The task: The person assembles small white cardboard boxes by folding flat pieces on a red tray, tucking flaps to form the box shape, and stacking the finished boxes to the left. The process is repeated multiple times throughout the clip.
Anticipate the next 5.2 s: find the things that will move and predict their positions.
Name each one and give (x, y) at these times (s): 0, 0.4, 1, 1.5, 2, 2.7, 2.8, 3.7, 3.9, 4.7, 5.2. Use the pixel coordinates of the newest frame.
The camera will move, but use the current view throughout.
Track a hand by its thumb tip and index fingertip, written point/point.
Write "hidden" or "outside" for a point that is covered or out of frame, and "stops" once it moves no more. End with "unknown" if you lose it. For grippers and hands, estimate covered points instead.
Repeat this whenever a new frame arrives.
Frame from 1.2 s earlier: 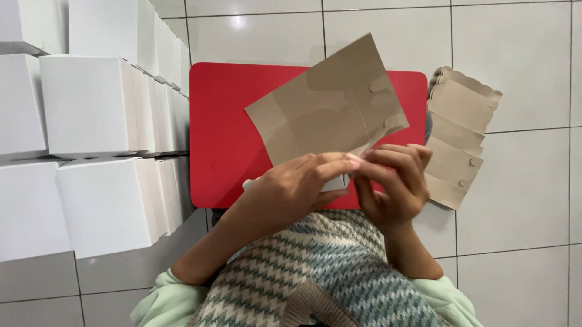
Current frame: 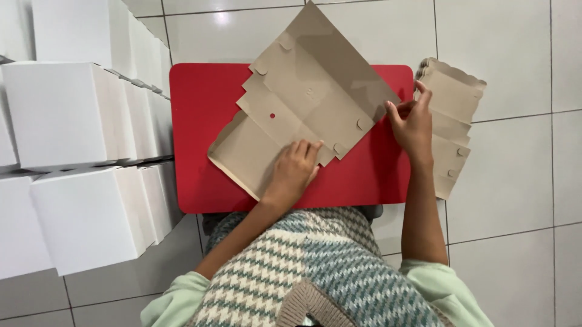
white and brown cardboard box blank: (300, 107) (300, 106) (274, 126) (267, 125) (265, 126) (269, 123) (271, 121) (265, 113) (258, 115) (252, 123) (321, 127)
left hand: (316, 171)/(321, 147) (304, 150)/(307, 135) (299, 173)/(301, 168) (287, 162)/(294, 165) (294, 167)/(304, 165) (305, 166)/(305, 157) (308, 167)/(309, 154) (294, 157)/(296, 149) (295, 156)/(298, 145) (301, 170)/(298, 163) (306, 171)/(306, 167)
right hand: (388, 104)/(416, 84) (386, 93)/(387, 72) (307, 177)/(311, 150) (317, 171)/(323, 172) (317, 164)/(315, 172) (302, 160)/(324, 152) (304, 160)/(335, 144) (310, 157)/(312, 156) (310, 160)/(311, 158) (305, 164)/(320, 156) (383, 141)/(340, 124)

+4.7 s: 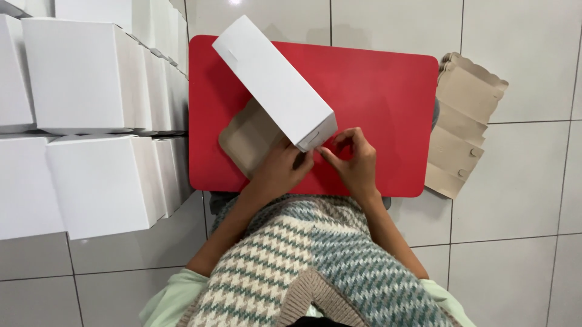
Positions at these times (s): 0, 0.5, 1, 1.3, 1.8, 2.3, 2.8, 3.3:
white and brown cardboard box blank: (273, 102) (343, 111) (338, 150) (335, 150) (322, 143) (321, 141) (316, 142) (312, 142)
left hand: (319, 154)/(315, 147) (323, 156)/(324, 152) (367, 233)/(373, 196) (350, 188)/(342, 194) (347, 151)/(348, 145) (333, 136)/(333, 128) (334, 141)/(342, 136) (332, 138)/(344, 131)
right hand: (322, 150)/(338, 142) (409, 130)/(362, 111) (375, 169)/(381, 108) (393, 152)/(382, 103) (365, 155)/(366, 107) (345, 154)/(357, 111) (348, 137)/(352, 138) (342, 136)/(342, 138)

